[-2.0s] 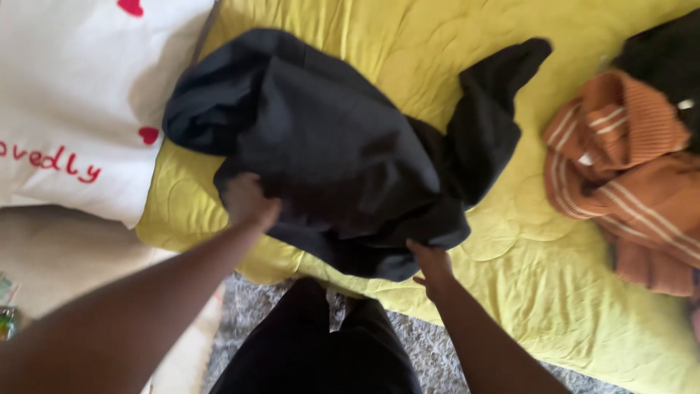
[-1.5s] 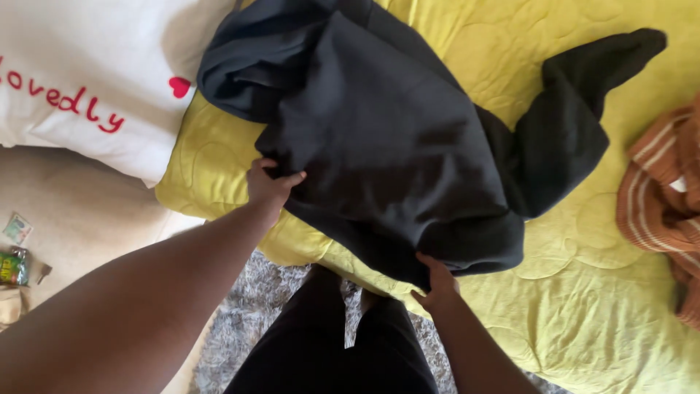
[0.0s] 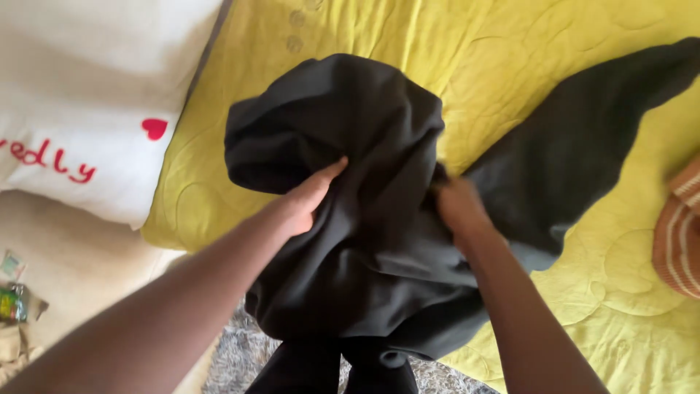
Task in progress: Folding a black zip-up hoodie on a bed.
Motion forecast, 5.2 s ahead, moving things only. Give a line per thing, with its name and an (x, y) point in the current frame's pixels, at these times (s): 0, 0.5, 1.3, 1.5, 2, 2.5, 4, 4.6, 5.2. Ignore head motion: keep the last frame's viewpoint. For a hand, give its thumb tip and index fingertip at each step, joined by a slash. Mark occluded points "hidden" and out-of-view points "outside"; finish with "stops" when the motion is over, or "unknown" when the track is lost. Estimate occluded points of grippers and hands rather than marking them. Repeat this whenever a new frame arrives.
black hoodie: (377, 208) (417, 147) (392, 147) (400, 157) (385, 167) (398, 160) (457, 177) (387, 164) (362, 120)
left hand: (343, 158)/(356, 176) (306, 72)/(314, 66) (302, 144)/(296, 146) (314, 213)/(308, 201) (245, 262)/(229, 246) (462, 205)/(473, 189) (528, 239)/(529, 227) (281, 98)/(260, 94) outside/(235, 0)
right hand: (440, 181)/(429, 181) (562, 129)/(565, 109) (478, 244)/(506, 257) (458, 255)/(475, 264) (431, 325)/(447, 332) (564, 221)/(536, 212) (585, 306)/(570, 298) (399, 109)/(395, 105) outside

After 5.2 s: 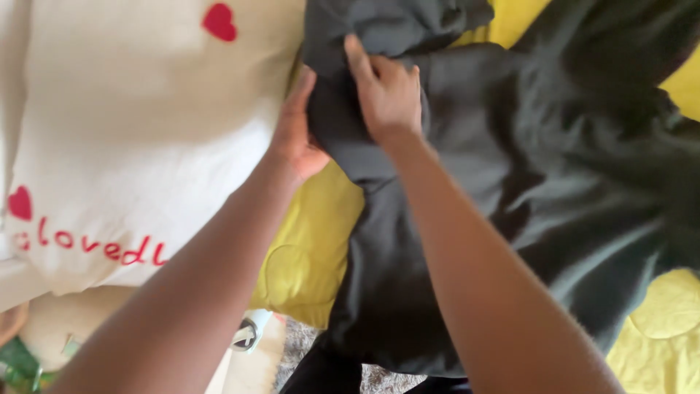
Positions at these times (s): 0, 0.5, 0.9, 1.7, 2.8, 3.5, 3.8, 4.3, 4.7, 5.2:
black hoodie: (520, 186) (503, 191) (495, 196) (503, 183) (473, 185) (453, 205) (461, 189) stops
left hand: (308, 72)/(344, 69) (169, 61)/outside (169, 135)/(167, 114) (106, 194)/(115, 190) (374, 361)/(370, 338) (332, 371)/(339, 351) (332, 363)/(322, 340) (418, 355)/(423, 323) (390, 331)/(358, 300) (356, 277)/(323, 248)
right hand: (352, 49)/(363, 59) (236, 32)/(222, 14) (245, 109)/(266, 78) (261, 147)/(273, 105) (556, 377)/(572, 368) outside outside outside/(517, 366) (504, 390)/(521, 369) (463, 327)/(467, 284)

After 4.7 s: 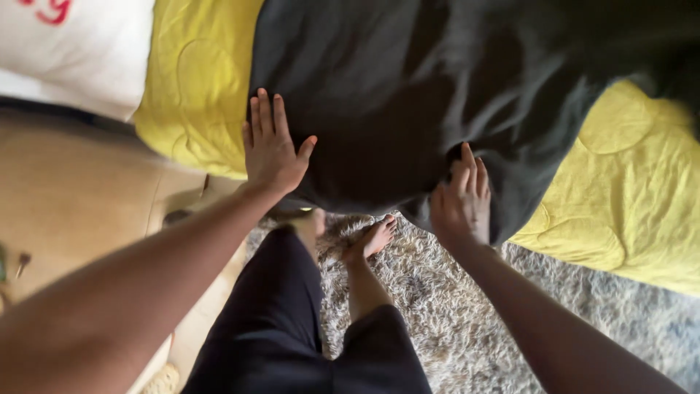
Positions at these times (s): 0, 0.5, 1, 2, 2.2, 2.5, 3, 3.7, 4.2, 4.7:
black hoodie: (416, 71) (416, 71) (462, 27) (467, 66) (459, 69) (453, 75) (450, 76) (449, 98) (444, 96) (441, 87)
left hand: (314, 138)/(276, 95) (271, 63)/(233, 29) outside (296, 92)/(317, 86) (320, 36)/(326, 43) outside outside outside outside outside
right hand: (435, 185)/(451, 158) (391, 121)/(392, 62) outside (442, 19)/(417, 17) (492, 27)/(456, 12) (475, 12)/(482, 9) (437, 96)/(437, 85) outside outside outside

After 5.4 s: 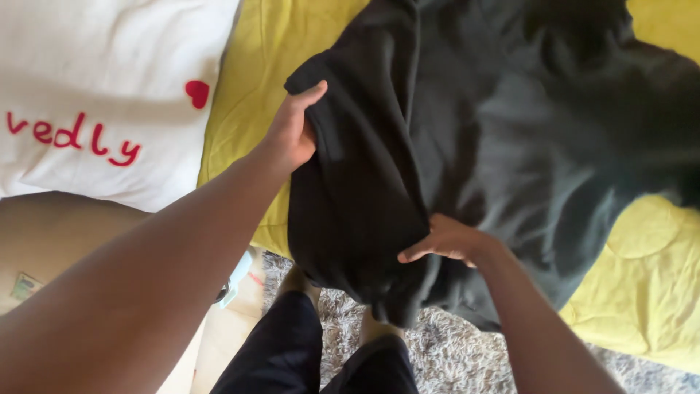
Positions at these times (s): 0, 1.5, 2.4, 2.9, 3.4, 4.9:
black hoodie: (465, 148) (469, 164) (486, 170) (491, 161) (516, 180) (548, 167)
left hand: (322, 84)/(328, 77) (366, 277)/(364, 257) (398, 263)/(389, 239) (461, 308)/(461, 279) (472, 311)/(448, 282) (535, 260)/(531, 254)
right hand: (405, 259)/(409, 240) (395, 269)/(392, 261) (493, 272)/(518, 265) (505, 313)/(533, 325) (554, 324)/(533, 311) (617, 255)/(613, 241)

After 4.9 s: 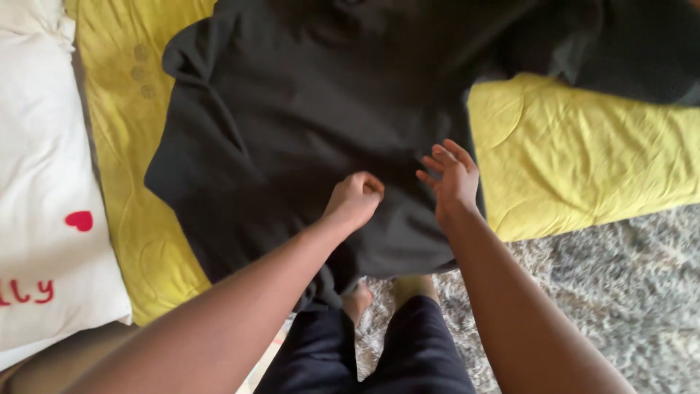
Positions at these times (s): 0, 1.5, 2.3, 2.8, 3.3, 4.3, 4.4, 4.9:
black hoodie: (334, 120) (305, 125) (298, 178) (326, 214) (329, 228) (278, 181) (273, 180) (317, 161)
left hand: (379, 193)/(379, 190) (367, 178)/(380, 180) (361, 288)/(366, 273) (376, 289)/(373, 281) (339, 297)/(339, 292) (201, 241)/(181, 249) (197, 242)/(180, 237) (283, 232)/(267, 184)
right hand: (440, 151)/(446, 141) (444, 167)/(447, 164) (391, 270)/(397, 256) (388, 301)/(392, 294) (400, 299)/(397, 298) (223, 287)/(245, 238) (216, 290)/(243, 235) (288, 245)/(292, 234)

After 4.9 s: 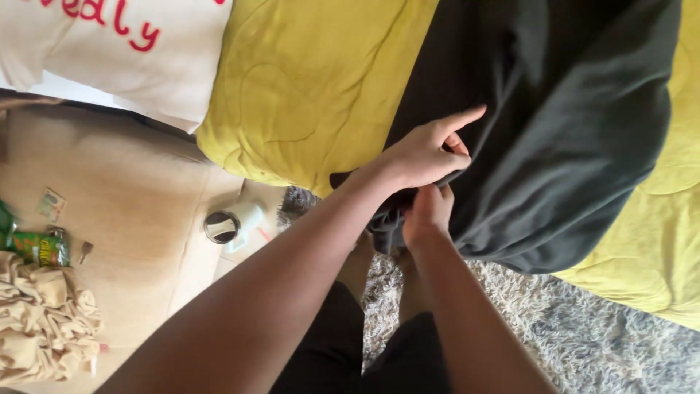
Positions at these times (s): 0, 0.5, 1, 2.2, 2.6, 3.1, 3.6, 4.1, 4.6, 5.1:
black hoodie: (536, 104) (568, 124) (558, 134) (546, 131) (579, 111) (512, 126) (515, 136) (523, 111) (544, 65) (533, 67)
left hand: (457, 155)/(469, 94) (409, 204)/(398, 207) (437, 275)/(425, 268) (633, 198)/(629, 156) (640, 154)/(605, 113) (518, 89)/(504, 96) (581, 77)/(556, 57) (581, 69)/(570, 50) (612, 37)/(584, 48) (564, 25)/(538, 31)
right hand: (419, 168)/(419, 160) (425, 194)/(431, 187) (434, 231)/(441, 222) (561, 265)/(568, 259) (551, 284)/(589, 249) (466, 261)/(492, 256) (468, 259)/(480, 261) (460, 256)/(476, 258) (463, 242)/(469, 249) (462, 240)/(470, 248)

